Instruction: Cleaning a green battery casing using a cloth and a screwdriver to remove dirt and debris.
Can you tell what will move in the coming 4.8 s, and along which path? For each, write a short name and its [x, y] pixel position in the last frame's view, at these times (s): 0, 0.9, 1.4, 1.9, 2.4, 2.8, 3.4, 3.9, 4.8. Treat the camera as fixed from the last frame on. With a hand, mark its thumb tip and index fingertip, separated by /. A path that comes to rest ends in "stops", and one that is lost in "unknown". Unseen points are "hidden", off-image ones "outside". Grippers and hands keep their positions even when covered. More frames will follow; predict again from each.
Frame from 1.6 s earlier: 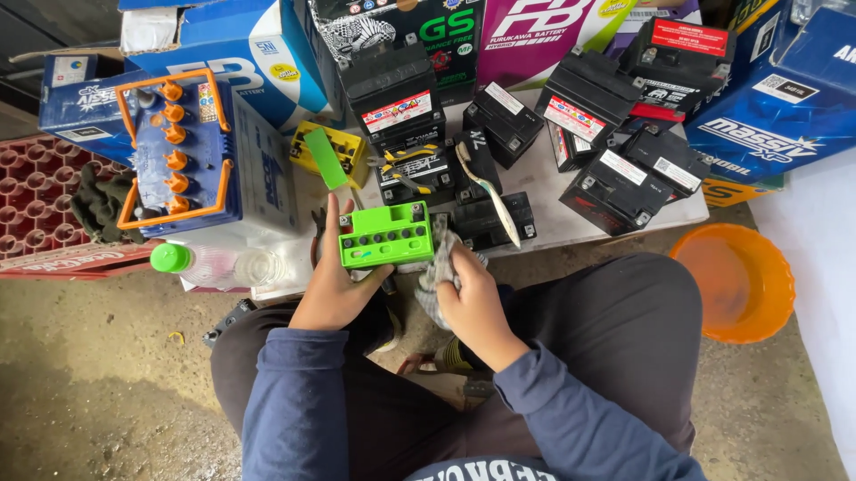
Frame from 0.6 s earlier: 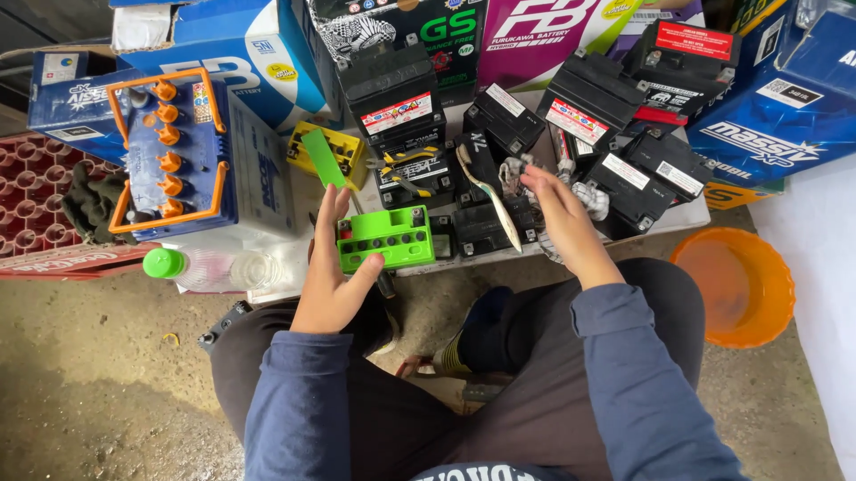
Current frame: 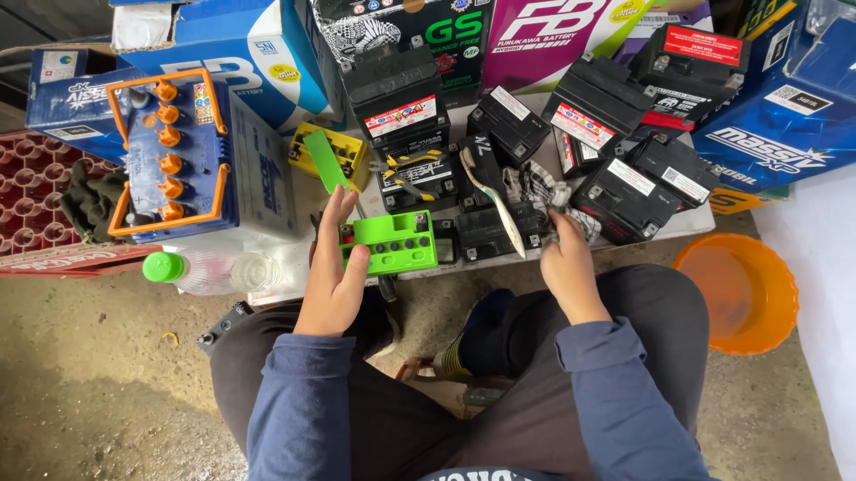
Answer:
green battery: [389, 243] [389, 243] [389, 243] [389, 243] [389, 243] [389, 243] [371, 234] [371, 233] [362, 246]
checkered cloth: [551, 200] [574, 222] [570, 289] [542, 294] [499, 328] [432, 353] [382, 276] [388, 273] [353, 241]
white toothbrush: [495, 202] [495, 202] [495, 203] [533, 192] [483, 237] [300, 307] [310, 213] [305, 198] [299, 213]
small black battery: [498, 230] [498, 230] [491, 239] [516, 230] [522, 219] stops
left hand: [365, 245]/[339, 187] [492, 310]/[458, 262] [500, 308]/[458, 258] [527, 323]/[496, 264] [471, 311]/[471, 260] [349, 332]/[352, 317] [317, 232]/[304, 209] [316, 242]/[314, 211] [384, 278]/[345, 183]
right hand: [552, 245]/[548, 208] [601, 246]/[604, 234] [501, 244]/[516, 221] [544, 243]/[546, 231] [500, 304]/[505, 277] [459, 333]/[463, 306] [351, 276]/[362, 218] [363, 267]/[361, 223] [348, 237]/[328, 209]

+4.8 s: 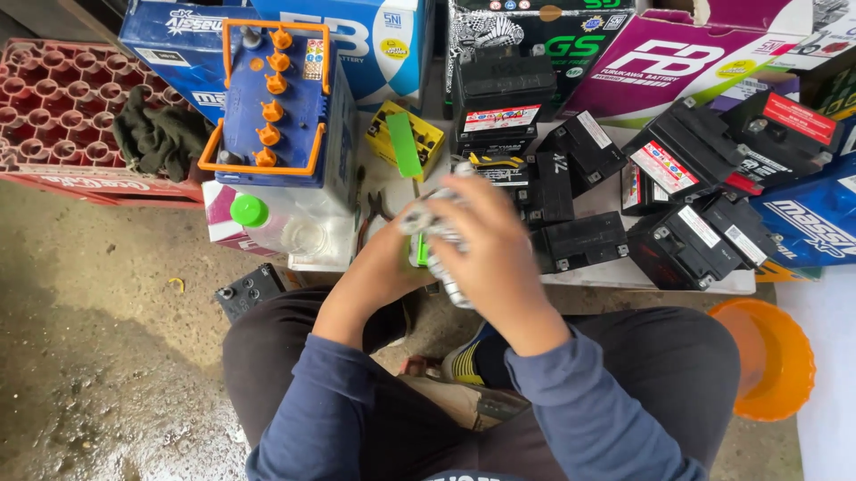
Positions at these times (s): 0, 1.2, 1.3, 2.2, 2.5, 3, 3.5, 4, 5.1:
green battery: [431, 246] [466, 235] [465, 242] [459, 241] [533, 250] [556, 254] [525, 253] [553, 262] [552, 265]
checkered cloth: [441, 238] [482, 271] [479, 302] [588, 324] [583, 327] [722, 280] [576, 273] [664, 286] [608, 304]
small black battery: [582, 242] [582, 242] [582, 242] [569, 256] [585, 257] hidden hidden hidden hidden
left hand: [449, 280]/[428, 182] [451, 285]/[447, 211] [446, 284]/[445, 213] [480, 286]/[441, 215] [551, 294]/[517, 217] [564, 293]/[540, 223] [537, 297]/[538, 226] [574, 297]/[538, 233] [570, 305]/[534, 237]
right hand: [434, 234]/[427, 203] [470, 284]/[450, 258] [480, 299]/[459, 271] [586, 292]/[610, 240] [576, 296]/[588, 244] [761, 277]/[799, 273] [570, 301]/[571, 243] [680, 268]/[694, 251] [621, 292]/[626, 276]

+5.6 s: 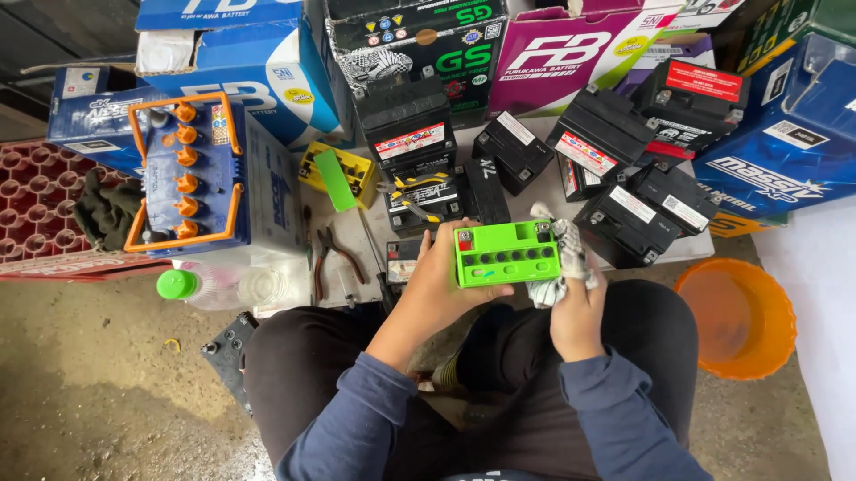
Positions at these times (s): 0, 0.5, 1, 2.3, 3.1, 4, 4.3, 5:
checkered cloth: [562, 261] [557, 255] [547, 285] [527, 197] [538, 207] stops
clear plastic syringe: [346, 282] [346, 282] [346, 282] hidden hidden hidden [351, 292] [508, 341]
left hand: [512, 293]/[472, 231] [507, 293]/[467, 229] [501, 294]/[459, 232] [375, 301]/[368, 272] [393, 302]/[361, 274] [337, 284]/[309, 261] [354, 311]/[314, 265] [486, 364]/[486, 313]
right hand: [565, 257]/[559, 241] [569, 257]/[559, 240] [552, 272]/[557, 249] [532, 241]/[530, 214] [536, 265]/[532, 230] [548, 301]/[561, 273] [558, 315]/[576, 291] [509, 356]/[516, 319]

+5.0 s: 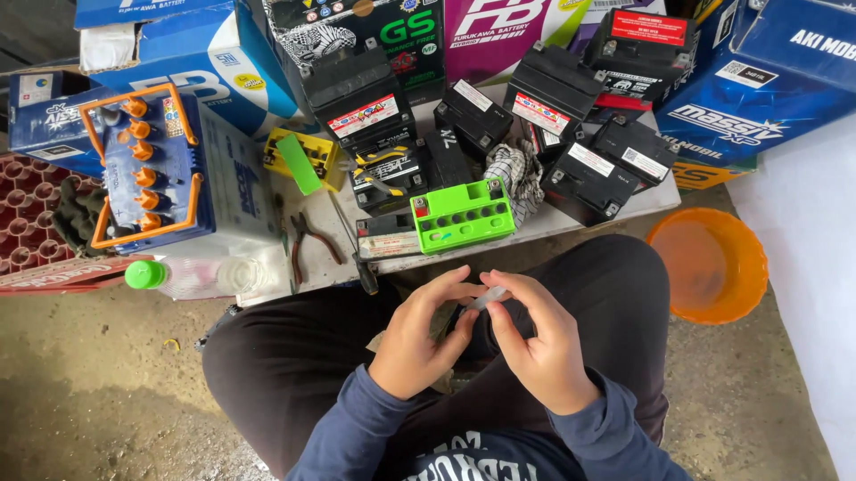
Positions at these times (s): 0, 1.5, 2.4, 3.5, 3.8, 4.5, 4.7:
clear plastic syringe: [487, 297] [578, 235] [794, 282] [772, 289] [737, 273] [553, 227] hidden
left hand: [468, 322]/[463, 269] [372, 266]/[353, 238] [461, 310]/[471, 281] [474, 300]/[487, 272] [476, 300]/[489, 273] [393, 307]/[391, 287] [377, 305]/[366, 287]
right hand: [490, 312]/[494, 274] [561, 223]/[575, 218] [807, 293]/[854, 291] [779, 292]/[808, 289] [758, 281]/[805, 281] [545, 219]/[561, 224] [546, 225]/[562, 218]

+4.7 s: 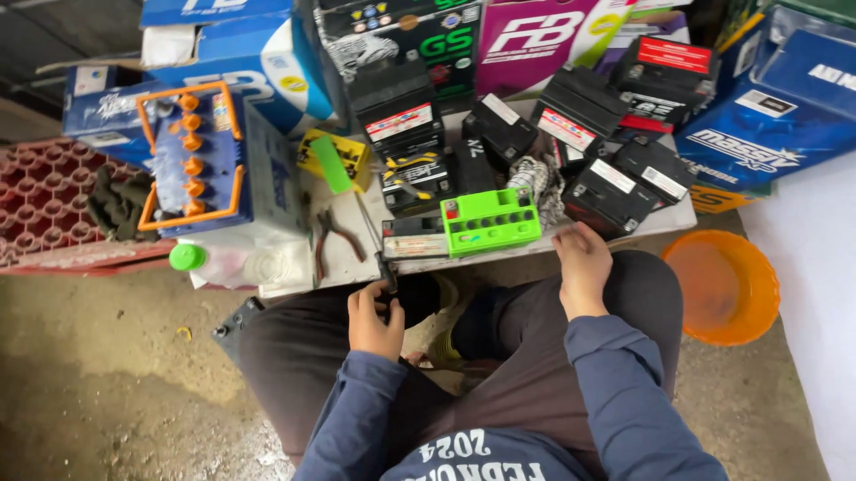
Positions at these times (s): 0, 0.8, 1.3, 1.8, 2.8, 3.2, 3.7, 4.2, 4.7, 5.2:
black and yellow screwdriver: [383, 262] [376, 260] [398, 315] [536, 309] [555, 287] [558, 265] [579, 253] [578, 259] [573, 265] [573, 267]
left hand: [393, 302]/[382, 284] [381, 280]/[375, 277] [414, 369]/[403, 337] [475, 379]/[472, 342] [449, 267]/[433, 228] [451, 269]/[447, 245] stops
right hand: [562, 231]/[578, 226] [535, 255]/[570, 223] [491, 342]/[491, 310] [516, 343]/[517, 304] [566, 311]/[583, 292] [571, 284]/[583, 260] [606, 258]/[609, 241] [606, 267]/[603, 253] [599, 273]/[598, 260] [600, 275]/[599, 262]

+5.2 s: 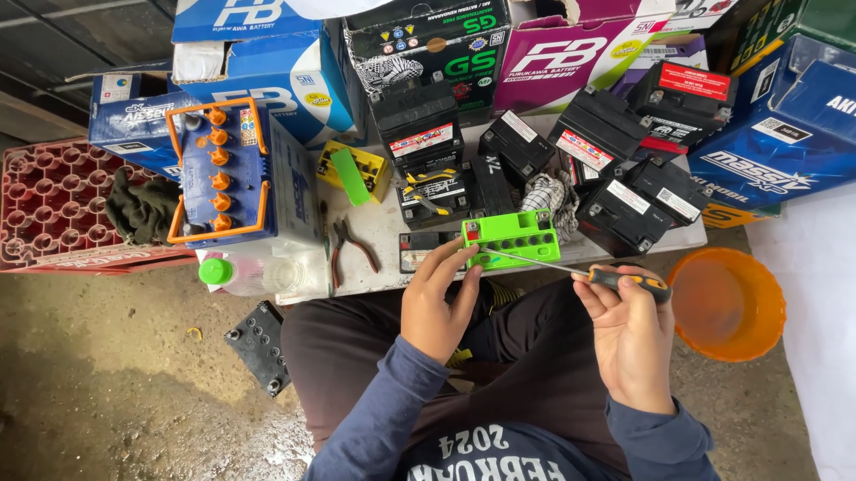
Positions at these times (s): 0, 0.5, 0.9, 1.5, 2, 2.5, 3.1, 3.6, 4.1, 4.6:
black and yellow screwdriver: [595, 275] [593, 275] [598, 279] [590, 278] [594, 277] [595, 278] [598, 278] [602, 288] [602, 287] [610, 257]
small black cell cap: [483, 247] [483, 247] [483, 247] [483, 247] [482, 246] [485, 249] [422, 258] hidden hidden hidden
left hand: [477, 271]/[474, 248] [477, 270]/[474, 249] [477, 271]/[473, 246] [477, 271]/[476, 244] [480, 261]/[480, 242] [486, 256]/[482, 245] [421, 270]/[417, 246] [421, 269]/[414, 237] [461, 271]/[460, 243] [479, 271]/[482, 244]
right hand: [624, 285]/[623, 271] [623, 286]/[622, 271] [625, 291]/[632, 277] [617, 289]/[619, 273] [621, 290]/[623, 275] [625, 281]/[621, 279] [626, 290]/[632, 276] [625, 304]/[642, 288] [624, 303]/[644, 287] [640, 262]/[657, 244]

